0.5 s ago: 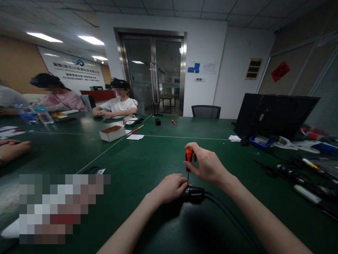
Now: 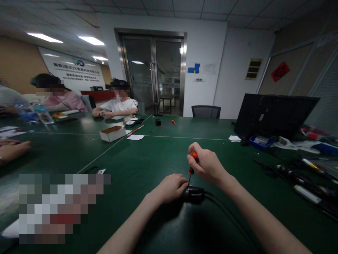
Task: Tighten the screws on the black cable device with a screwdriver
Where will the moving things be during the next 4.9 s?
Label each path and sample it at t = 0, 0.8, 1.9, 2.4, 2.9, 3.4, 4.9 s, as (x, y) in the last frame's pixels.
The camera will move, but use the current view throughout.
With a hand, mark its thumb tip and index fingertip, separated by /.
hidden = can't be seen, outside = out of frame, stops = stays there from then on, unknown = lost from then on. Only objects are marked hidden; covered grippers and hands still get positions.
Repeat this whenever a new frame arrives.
orange and black screwdriver: (193, 164) (190, 160) (191, 160) (190, 159) (194, 156) (193, 177) (195, 157)
right hand: (187, 156)/(189, 156) (187, 161)/(187, 151) (189, 158)/(188, 149) (189, 158)/(185, 148) (194, 153)/(190, 146) (190, 185)/(188, 185) (195, 156)/(195, 147)

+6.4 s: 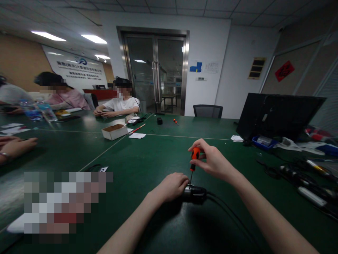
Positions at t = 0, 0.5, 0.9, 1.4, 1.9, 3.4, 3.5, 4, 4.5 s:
orange and black screwdriver: (194, 160) (194, 160) (195, 159) (196, 171) hidden (250, 226) (279, 228) hidden hidden
black and silver corded device: (193, 193) (193, 193) (193, 193) (193, 193) (190, 192) (221, 215) (248, 213) (298, 199) (291, 189)
left hand: (187, 181)/(186, 189) (188, 181)/(186, 190) (188, 181)/(186, 190) (187, 182)/(188, 188) (185, 183)/(187, 187) (182, 176)/(184, 181) (182, 178)/(185, 178) (180, 177)/(185, 174) (181, 180)/(184, 183)
right hand: (192, 162)/(191, 151) (190, 159)/(190, 149) (193, 156)/(190, 150) (191, 177)/(188, 177) (190, 184)/(187, 188) (237, 232)/(232, 224) (264, 229)/(258, 220) (303, 209)/(315, 219) (277, 183)/(281, 184)

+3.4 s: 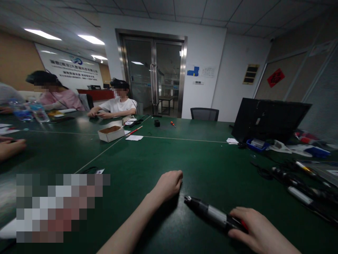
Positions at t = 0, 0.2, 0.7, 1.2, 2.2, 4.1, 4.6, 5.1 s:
orange and black screwdriver: (245, 225) (272, 227) hidden hidden (211, 200) (322, 207) (321, 207) (319, 207)
black and silver corded device: (218, 216) (242, 213) (288, 198) (281, 189) (291, 197) stops
left hand: (179, 178)/(181, 183) (180, 180)/(183, 180) (178, 179)/(183, 176) (179, 182)/(182, 185) unknown
right hand: (232, 231)/(228, 225) (257, 228)/(252, 220) (293, 208)/(304, 218) (269, 183)/(272, 185) (193, 183)/(196, 182) (304, 198)/(305, 202) unknown

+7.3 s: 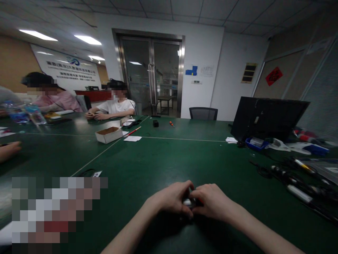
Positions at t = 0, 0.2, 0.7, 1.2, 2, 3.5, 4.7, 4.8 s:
orange and black screwdriver: (210, 198) (195, 197) (210, 187) (188, 162) (193, 173) (187, 179) (191, 176) (192, 176)
left hand: (190, 220)/(193, 194) (183, 216)/(186, 195) (181, 209)/(186, 192) (184, 209)/(192, 193) (183, 211)/(191, 194) (184, 210)/(188, 198) (186, 208)/(191, 196) (186, 208)/(191, 196)
right hand: (193, 211)/(193, 205) (187, 211)/(184, 199) (204, 183)/(200, 170) (181, 163)/(188, 152) (191, 184)/(189, 177) (182, 187)/(183, 181) (188, 180)/(189, 177) (189, 181)/(188, 177)

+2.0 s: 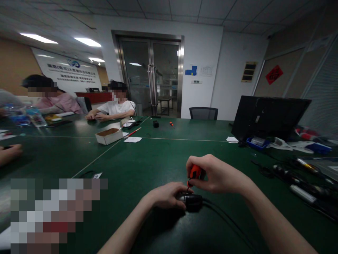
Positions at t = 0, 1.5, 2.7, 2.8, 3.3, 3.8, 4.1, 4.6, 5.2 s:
orange and black screwdriver: (194, 174) (188, 181) (192, 177) (192, 177) (193, 177) (193, 177) (193, 177) (193, 180) (192, 180)
left hand: (184, 213)/(193, 195) (185, 212)/(189, 200) (187, 209)/(192, 197) (187, 209)/(192, 197) (187, 209)/(191, 198) (186, 208)/(192, 197) (185, 205)/(191, 197) stops
right hand: (192, 185)/(190, 178) (183, 188)/(184, 182) (189, 181)/(189, 178) (189, 182)/(189, 178) (189, 179)/(189, 176) (193, 182)/(188, 178) (191, 180)/(188, 177) stops

